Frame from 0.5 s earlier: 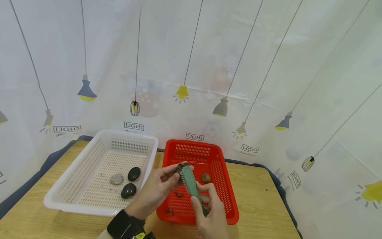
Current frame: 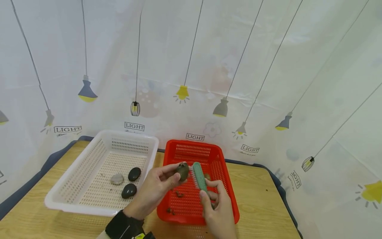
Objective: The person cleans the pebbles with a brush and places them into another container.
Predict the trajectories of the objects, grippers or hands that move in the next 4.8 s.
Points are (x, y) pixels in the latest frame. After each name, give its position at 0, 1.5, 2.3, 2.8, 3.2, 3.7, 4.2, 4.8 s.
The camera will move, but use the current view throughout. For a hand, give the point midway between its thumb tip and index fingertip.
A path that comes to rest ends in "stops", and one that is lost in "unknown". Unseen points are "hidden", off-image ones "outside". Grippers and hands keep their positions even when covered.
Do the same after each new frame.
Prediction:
dark brown pebble: (183, 172) (180, 175) (183, 176) stops

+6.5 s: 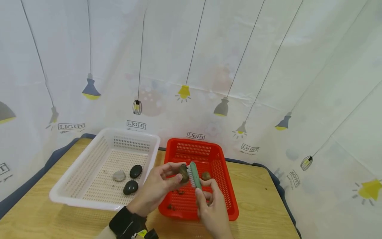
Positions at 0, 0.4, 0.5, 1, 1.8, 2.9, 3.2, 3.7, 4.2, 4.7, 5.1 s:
green scrub brush: (195, 176) (193, 175) (194, 176) (194, 174) (198, 173) (202, 171) (202, 171) (204, 171) (207, 170) stops
dark brown pebble: (183, 173) (183, 175) (183, 172) (185, 175) (186, 176) (161, 175) (144, 174) (113, 168) (112, 160) (119, 163) (120, 178)
left hand: (186, 168) (186, 168) (185, 167) (187, 170) (188, 170) (164, 167) (149, 165) (121, 161) (120, 157) (127, 164) (125, 178)
right hand: (196, 182) (194, 181) (195, 182) (195, 181) (199, 179) (203, 176) (204, 175) (205, 175) (209, 174) stops

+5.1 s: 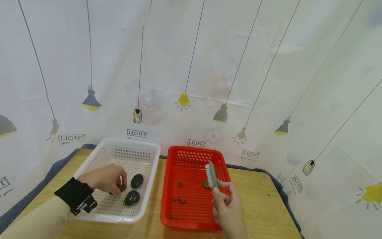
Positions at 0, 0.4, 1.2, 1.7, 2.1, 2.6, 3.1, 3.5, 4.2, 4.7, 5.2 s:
green scrub brush: (211, 175) (214, 175) (219, 173) (221, 173) (225, 172) (233, 171) (237, 170) stops
dark brown pebble: (121, 187) (116, 195) (114, 202) stops
left hand: (126, 187) (125, 192) (141, 177) (172, 168) (195, 173) (210, 178) (213, 178) (211, 179) (211, 182) (210, 181) (211, 176)
right hand: (213, 180) (215, 180) (219, 178) (222, 178) (226, 177) (234, 176) (237, 175) stops

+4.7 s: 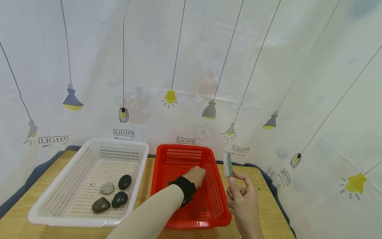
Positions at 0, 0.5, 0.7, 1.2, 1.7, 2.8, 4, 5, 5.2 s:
green scrub brush: (228, 166) (228, 166) (227, 166) (222, 168) (213, 170) (185, 181) (182, 183) stops
tan pebble: hidden hidden (201, 172) (195, 168) (184, 168) (172, 181) (173, 186) (170, 182) (173, 187)
left hand: (201, 178) (201, 174) (203, 173) (200, 168) (188, 167) (176, 174) (176, 177) (175, 175) (177, 178)
right hand: (228, 172) (228, 172) (227, 172) (223, 173) (214, 175) (188, 185) (184, 188) stops

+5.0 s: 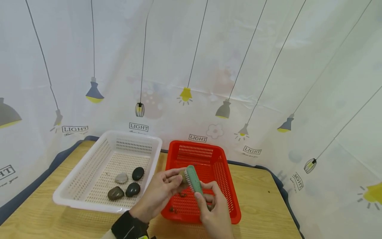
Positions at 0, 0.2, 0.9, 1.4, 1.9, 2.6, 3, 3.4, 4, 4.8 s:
green scrub brush: (193, 181) (193, 178) (197, 179) (197, 178) (199, 177) (192, 180) (196, 179) (193, 180) (197, 178) (203, 176)
tan pebble: (183, 177) (186, 182) (186, 178) (186, 179) (190, 184) (185, 181) (186, 180) (184, 179) (186, 178) (184, 174)
right hand: (196, 184) (196, 183) (198, 183) (198, 183) (199, 182) (195, 184) (198, 184) (196, 185) (199, 183) (206, 180)

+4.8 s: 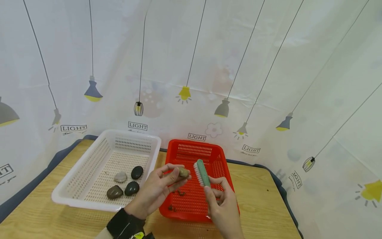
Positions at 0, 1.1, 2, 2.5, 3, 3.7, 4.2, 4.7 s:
green scrub brush: (202, 175) (196, 177) (195, 179) (194, 180) (194, 179) (193, 180) stops
tan pebble: (183, 173) (186, 180) (182, 175) (184, 178) (185, 178) (184, 176) stops
left hand: (184, 166) (186, 174) (183, 169) (187, 168) (188, 169) (187, 167) stops
right hand: (205, 179) (199, 181) (198, 183) (198, 184) stops

